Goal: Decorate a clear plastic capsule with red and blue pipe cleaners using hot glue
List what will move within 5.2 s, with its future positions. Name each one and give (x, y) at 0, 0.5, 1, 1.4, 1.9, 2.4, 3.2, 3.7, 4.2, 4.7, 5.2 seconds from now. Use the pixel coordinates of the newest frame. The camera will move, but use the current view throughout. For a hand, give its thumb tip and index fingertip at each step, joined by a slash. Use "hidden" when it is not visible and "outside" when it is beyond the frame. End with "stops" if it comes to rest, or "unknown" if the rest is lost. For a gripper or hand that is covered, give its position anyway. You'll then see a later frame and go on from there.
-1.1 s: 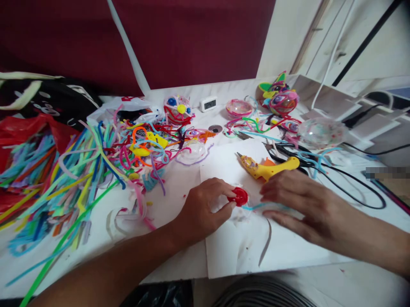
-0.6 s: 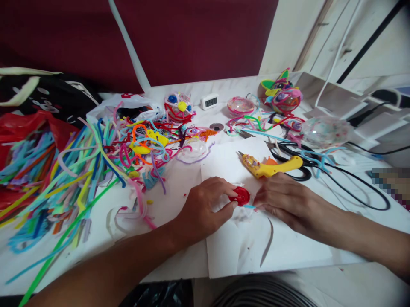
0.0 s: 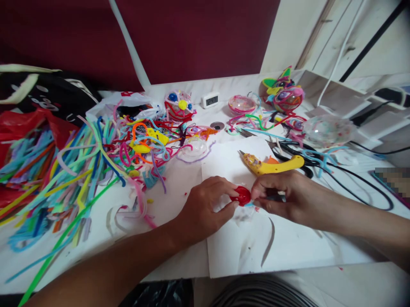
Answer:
short light blue pipe cleaner: (258, 205) (265, 197) (264, 199) hidden hidden hidden hidden hidden hidden hidden hidden
right hand: (259, 203)/(256, 206) (250, 203)/(254, 204) (250, 205)/(254, 205) (249, 205)/(247, 200) (250, 207)/(247, 200) (250, 205)/(251, 202) stops

